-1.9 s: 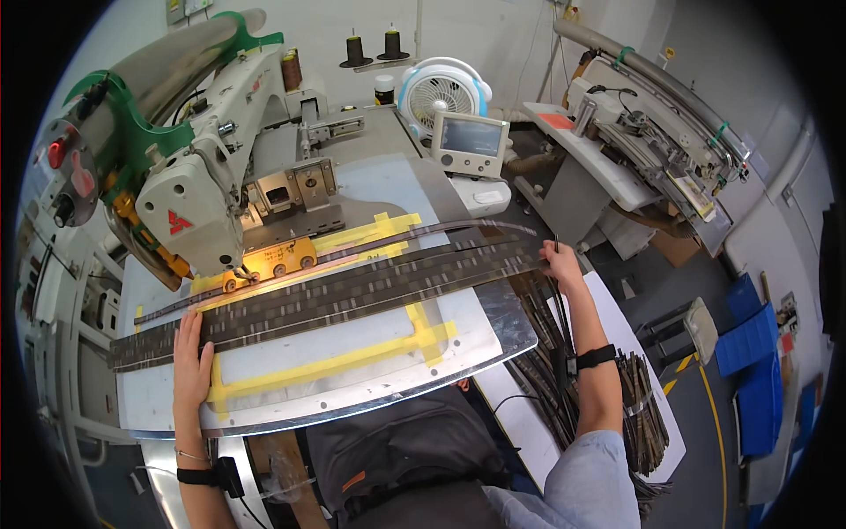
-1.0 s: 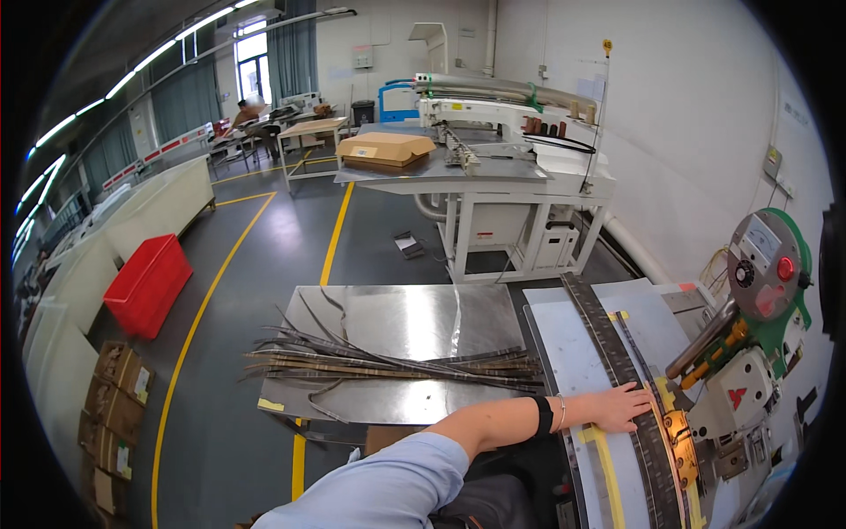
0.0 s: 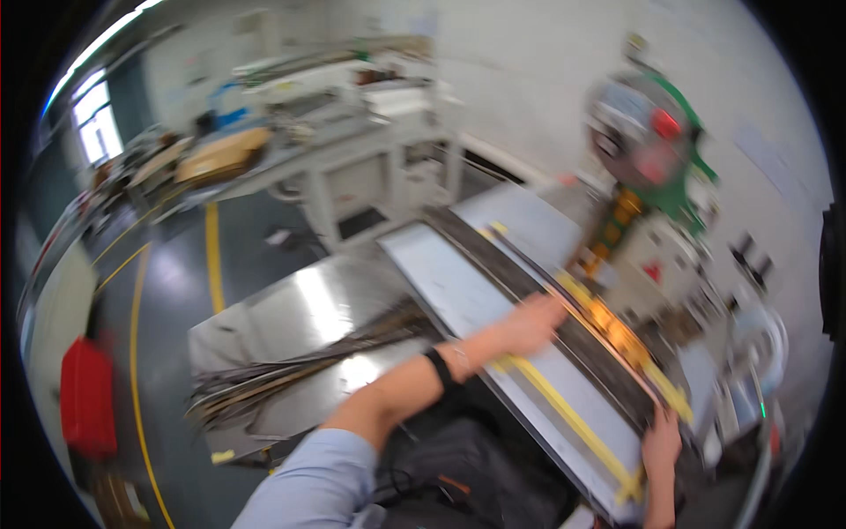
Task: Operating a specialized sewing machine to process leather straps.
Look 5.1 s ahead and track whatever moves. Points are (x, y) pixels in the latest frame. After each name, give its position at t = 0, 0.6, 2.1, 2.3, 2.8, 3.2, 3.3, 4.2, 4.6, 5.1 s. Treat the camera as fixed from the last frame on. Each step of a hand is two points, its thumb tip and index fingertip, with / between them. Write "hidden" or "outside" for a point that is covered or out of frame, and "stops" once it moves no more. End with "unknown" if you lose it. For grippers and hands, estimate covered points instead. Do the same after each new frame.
red-handled thread snips: hidden (642, 418) (616, 384) (659, 387) outside outside outside (653, 428) (643, 382) (646, 376)
left hand: (550, 337)/(564, 310) (549, 333)/(560, 311) (547, 329)/(557, 308) (545, 328)/(556, 307) (539, 323)/(554, 304) (538, 322)/(553, 303) (538, 321)/(553, 303) (578, 388)/(587, 351) stops
right hand: (654, 429)/(661, 405) (629, 426)/(643, 402) (612, 395)/(612, 379) (647, 391)/(639, 388) unknown

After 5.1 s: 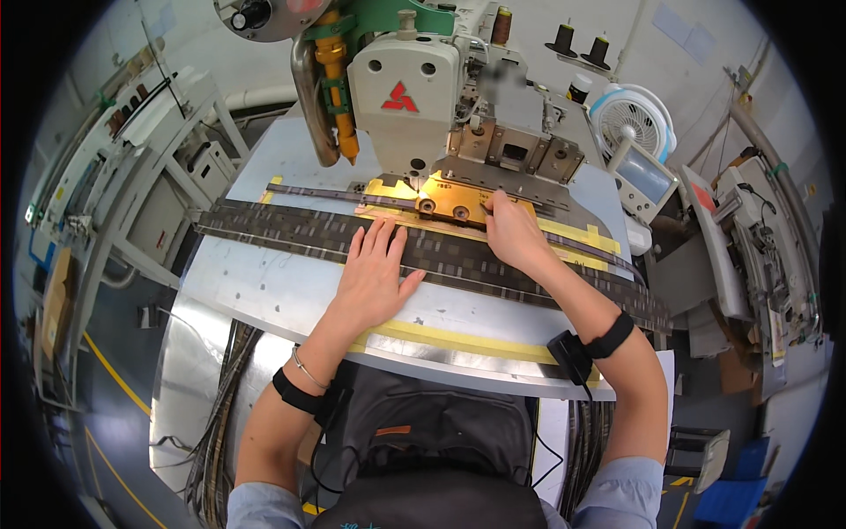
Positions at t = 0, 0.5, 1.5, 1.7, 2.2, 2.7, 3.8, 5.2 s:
dark patterned leather strap: (456, 217) (459, 218) (416, 323) (414, 334) (408, 314) stops
dark patterned leather strap: hidden hidden hidden hidden (412, 234) (426, 218) (457, 222) (472, 220)
red-handled thread snips: (488, 210) (562, 239) (454, 304) (459, 303) (585, 256) (608, 260) (481, 272) (537, 278)
left hand: (417, 272)/(399, 230) (417, 273)/(399, 229) (349, 283)/(365, 302) (343, 282)/(357, 300) (339, 250)/(326, 248) (326, 220)/(306, 196) (311, 215)/(289, 194) (401, 249)/(400, 216)
right hand: (488, 219)/(494, 208) (556, 242)/(563, 233) (449, 316)/(438, 307) (466, 312)/(463, 300) (577, 268)/(586, 259) (605, 267)/(602, 252) (481, 270)/(476, 229) (538, 292)/(535, 282)

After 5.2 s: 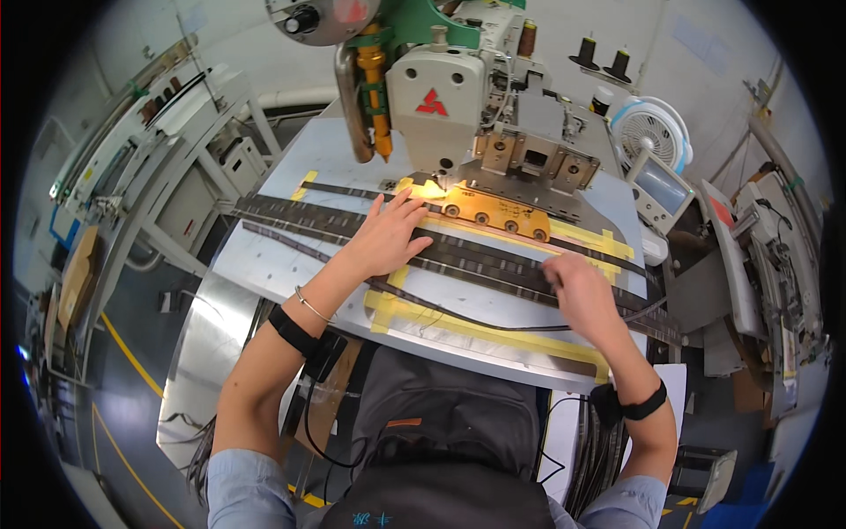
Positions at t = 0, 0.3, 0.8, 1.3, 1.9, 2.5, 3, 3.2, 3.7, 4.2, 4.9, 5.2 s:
dark patterned leather strap: (452, 313) (448, 302) (463, 300) (473, 295) (473, 293) (487, 304) (407, 369) (245, 372) (79, 351) (255, 419) (266, 404) hidden
red-handled thread snips: (550, 275) (511, 311) (608, 325) (616, 324) (619, 329) (611, 330) (570, 305) (551, 282) (552, 276) stops
left hand: (424, 242)/(424, 212) (431, 293)/(417, 325) (356, 275)/(395, 278) (376, 284)/(392, 289) (391, 296)/(391, 277) (424, 308)/(424, 286) (171, 371)/(186, 370) unknown
right hand: (551, 288)/(548, 278) (515, 317)/(510, 309) (594, 332)/(595, 330) (603, 330)/(610, 315) (614, 333)/(620, 317) (605, 335)/(609, 321) (567, 315)/(561, 297) (543, 299)/(541, 266) (544, 289)/(536, 261) (549, 287)/(537, 261) (549, 290)/(538, 265) (554, 295)/(546, 270)

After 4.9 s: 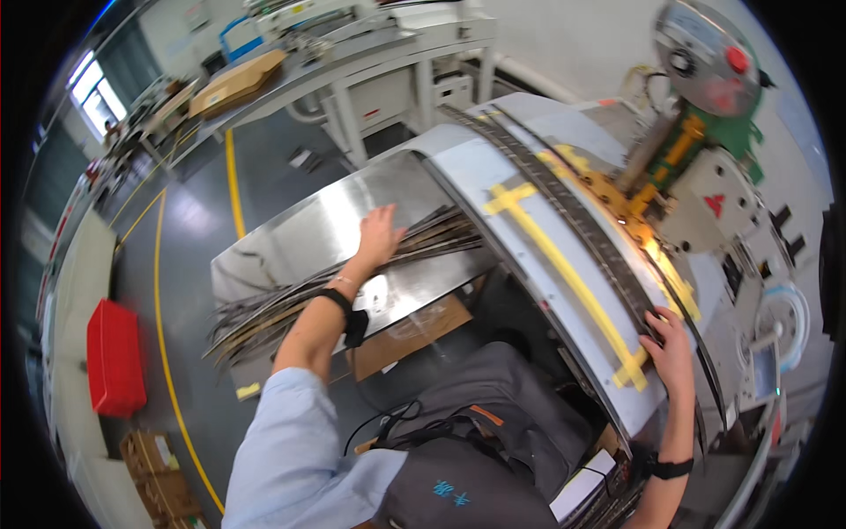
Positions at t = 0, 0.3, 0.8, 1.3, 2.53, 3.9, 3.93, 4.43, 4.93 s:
red-handled thread snips: (654, 332) (657, 335) (658, 331) (623, 235) (612, 224) (650, 299) stops
left hand: (404, 229)/(392, 205) (438, 179)/(434, 157) (554, 215)/(569, 189) (560, 222)/(570, 196) (561, 221)/(567, 192) (545, 208)/(558, 187) (545, 207)/(557, 187) (543, 201)/(555, 183) (535, 181)/(541, 171)
right hand: (644, 341)/(651, 315) (645, 347)/(652, 324) (647, 341)/(653, 324) (617, 238)/(617, 233) (602, 224)/(607, 229) (629, 310)/(646, 284) (630, 309)/(646, 285) (629, 305)/(643, 286) (637, 294)/(645, 284)

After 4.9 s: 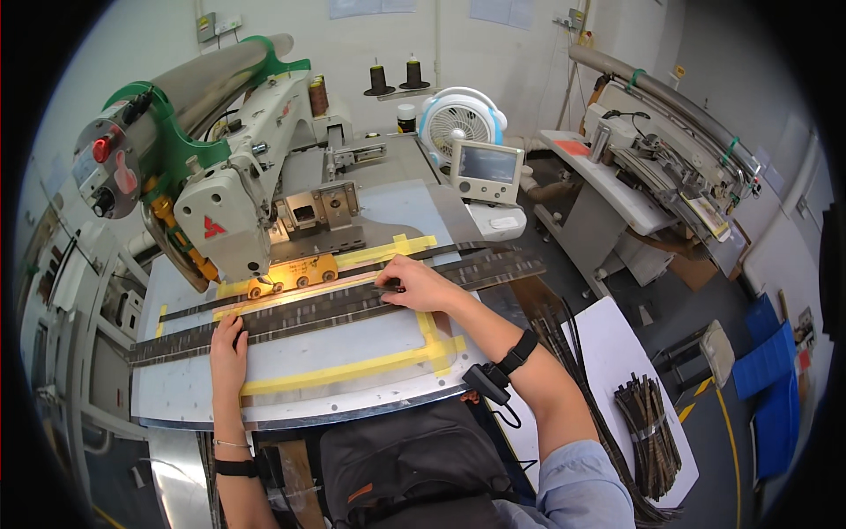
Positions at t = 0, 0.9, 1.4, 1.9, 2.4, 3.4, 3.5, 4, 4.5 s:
red-handled thread snips: (391, 286) (401, 277) (403, 274) (404, 275) (406, 276) (287, 303) (274, 298) hidden hidden
right hand: (386, 300)/(382, 285) (390, 287)/(388, 284) (393, 287)/(390, 283) (393, 287)/(392, 284) (396, 288)/(393, 284) (293, 318)/(290, 302) (277, 309)/(280, 296) (272, 294)/(274, 285) (280, 298)/(279, 289)

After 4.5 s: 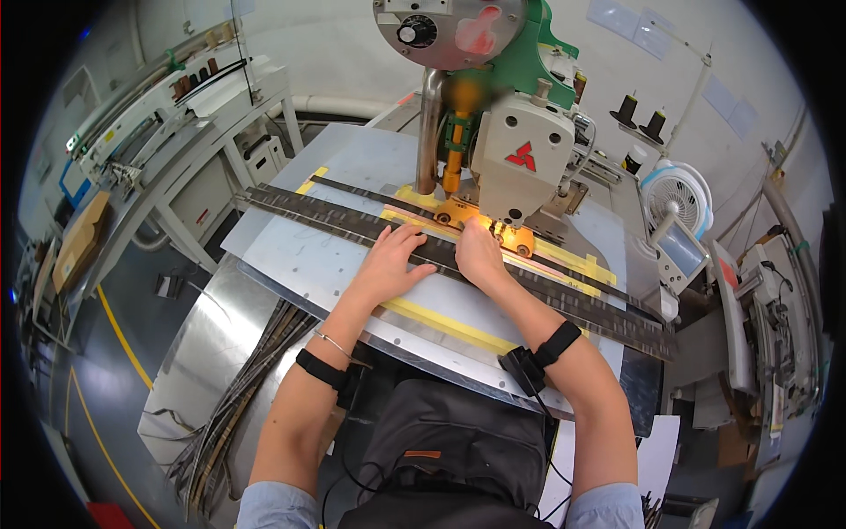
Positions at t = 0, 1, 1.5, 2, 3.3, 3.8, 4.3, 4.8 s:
dark patterned leather strap: (502, 242) (502, 242) (502, 242) (502, 242) (480, 340) (459, 345) (449, 330) (449, 330)
dark patterned leather strap: hidden hidden hidden hidden (490, 276) (490, 276) (491, 262) (496, 259)
red-handled thread snips: hidden (512, 285) (515, 266) (549, 255) (520, 336) (574, 327) (636, 315) (645, 325)
left hand: (430, 270)/(423, 239) (423, 264)/(424, 238) (427, 273)/(436, 248) (466, 300)/(479, 277) (479, 328)/(483, 333) (449, 334)/(438, 365) (391, 242)/(377, 216) (384, 232)/(372, 209)
right hand: (467, 242)/(470, 232) (513, 295)/(518, 281) (515, 278)/(524, 271) (550, 263)/(559, 261) (518, 349)/(500, 329) (560, 338)/(558, 320) (625, 327)/(634, 316) (639, 331)/(640, 318)

